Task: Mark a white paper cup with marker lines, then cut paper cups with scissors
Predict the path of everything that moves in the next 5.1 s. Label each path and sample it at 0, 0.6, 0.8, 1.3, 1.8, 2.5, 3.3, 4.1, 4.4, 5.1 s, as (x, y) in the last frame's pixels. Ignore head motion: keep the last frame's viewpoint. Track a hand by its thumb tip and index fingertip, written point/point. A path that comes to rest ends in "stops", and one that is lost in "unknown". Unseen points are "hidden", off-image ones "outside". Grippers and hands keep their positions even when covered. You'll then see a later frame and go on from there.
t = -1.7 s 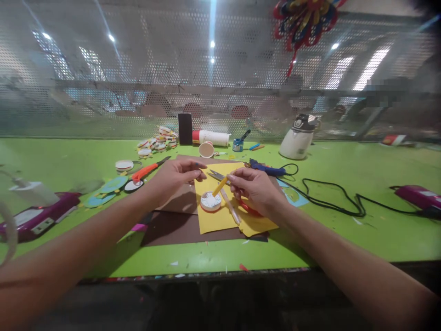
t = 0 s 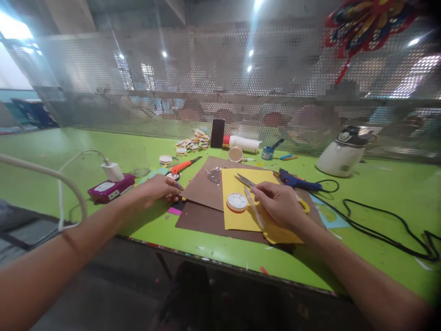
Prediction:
left hand: (183, 194)/(183, 191) (178, 193)/(178, 181) (178, 196)/(175, 182) (213, 186)/(216, 183) (233, 171)/(237, 172) (224, 174)/(231, 172) (224, 176)/(230, 175) (226, 175)/(228, 179) (227, 176)/(229, 180) (218, 169)/(225, 169)
right hand: (253, 190)/(252, 198) (253, 189)/(253, 198) (253, 189)/(252, 198) (258, 181)/(267, 197) (262, 180)/(261, 188) (266, 176)/(267, 191) (265, 179)/(266, 192) (266, 169)/(264, 175) (275, 171)/(271, 176) (276, 166)/(278, 183)

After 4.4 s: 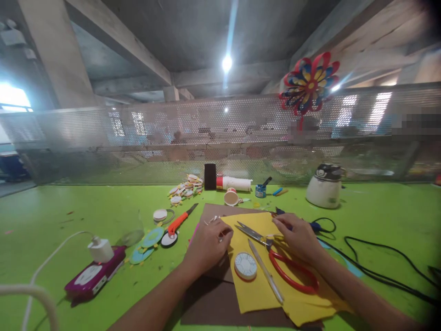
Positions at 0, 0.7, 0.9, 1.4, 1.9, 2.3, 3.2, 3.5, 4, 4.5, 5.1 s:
left hand: (230, 233)/(232, 237) (220, 226)/(226, 223) (218, 227)/(225, 222) (224, 227)/(228, 224) (228, 230)/(230, 235) (230, 231)/(230, 236) (230, 235)/(232, 238) (230, 235)/(232, 237) (229, 235)/(232, 238) (225, 231)/(229, 233) unknown
right hand: (274, 220)/(272, 224) (275, 216)/(281, 233) (275, 215)/(279, 233) (275, 218)/(271, 220) (273, 223)/(271, 230) (273, 223)/(271, 231) (270, 226)/(275, 239) (271, 224)/(270, 231) (272, 223)/(272, 232) (271, 225)/(270, 234) (270, 224)/(273, 236)

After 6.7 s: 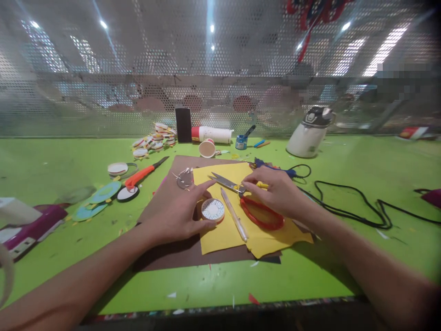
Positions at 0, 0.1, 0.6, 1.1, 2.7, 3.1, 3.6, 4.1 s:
white round paper cup base with markings: (213, 211) (212, 208) (197, 187) (192, 179) (211, 201) (210, 207) stops
left hand: (217, 221)/(215, 183) (214, 216)/(213, 178) (205, 193)/(195, 161) (202, 185)/(187, 158) (214, 212)/(212, 179) (216, 215)/(214, 185) stops
right hand: (245, 183)/(243, 187) (246, 182)/(244, 186) (229, 209)/(229, 213) (222, 202)/(233, 211) outside (238, 185)/(239, 180) (237, 185)/(241, 186) (242, 183)/(242, 183)

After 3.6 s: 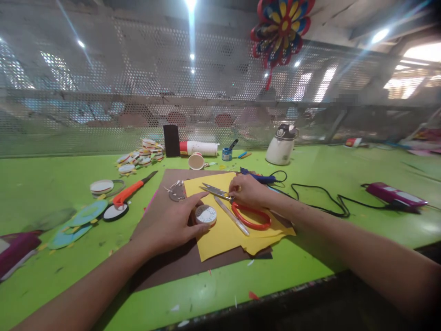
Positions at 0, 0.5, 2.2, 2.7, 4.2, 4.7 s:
right hand: (227, 193)/(231, 194) (232, 191)/(232, 190) outside (282, 278)/(269, 252) outside outside

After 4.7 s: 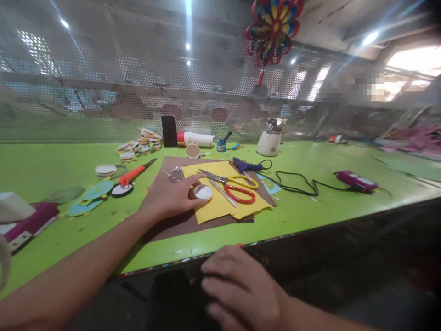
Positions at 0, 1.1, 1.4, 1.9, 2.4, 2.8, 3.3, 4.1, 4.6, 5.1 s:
white marker pen: (223, 194) (223, 194) (221, 193) (222, 180) (238, 176) (238, 179) (226, 181) (245, 165) (242, 167) (248, 170)
left hand: (210, 199)/(206, 178) (205, 202)/(203, 180) (207, 204)/(205, 179) (209, 199)/(203, 180) (207, 196)/(200, 184) (208, 199)/(196, 189) (208, 200)/(199, 189) stops
right hand: (209, 317)/(201, 297) (222, 182)/(221, 184) (217, 196)/(221, 200) (225, 181)/(217, 181) (235, 171)/(228, 171) (238, 174)/(230, 171) (225, 183)/(221, 176) (233, 163)/(235, 167) (231, 166)/(227, 169) (227, 171)/(230, 173)

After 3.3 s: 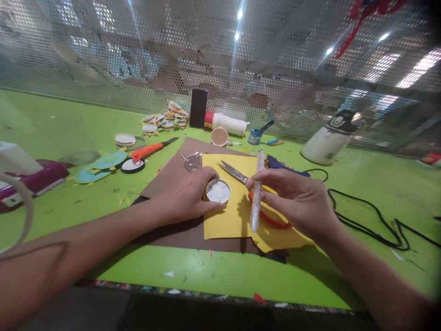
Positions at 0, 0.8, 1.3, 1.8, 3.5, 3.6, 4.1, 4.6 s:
white marker pen: (258, 190) (296, 173) (290, 175) (298, 181) (291, 187) (286, 189) (286, 193) (285, 177)
left hand: (224, 205)/(216, 186) (225, 204)/(221, 182) (225, 205)/(219, 186) (227, 209)/(218, 185) (227, 210)/(229, 177) (226, 212)/(229, 175) (221, 215)/(231, 176) (227, 217)/(231, 173)
right hand: (256, 192)/(252, 181) (275, 165)/(276, 171) (271, 169)/(263, 172) (262, 174)/(265, 177) (255, 182)/(254, 185) (252, 184)/(251, 184) (249, 190)/(247, 187) (251, 178)/(252, 189)

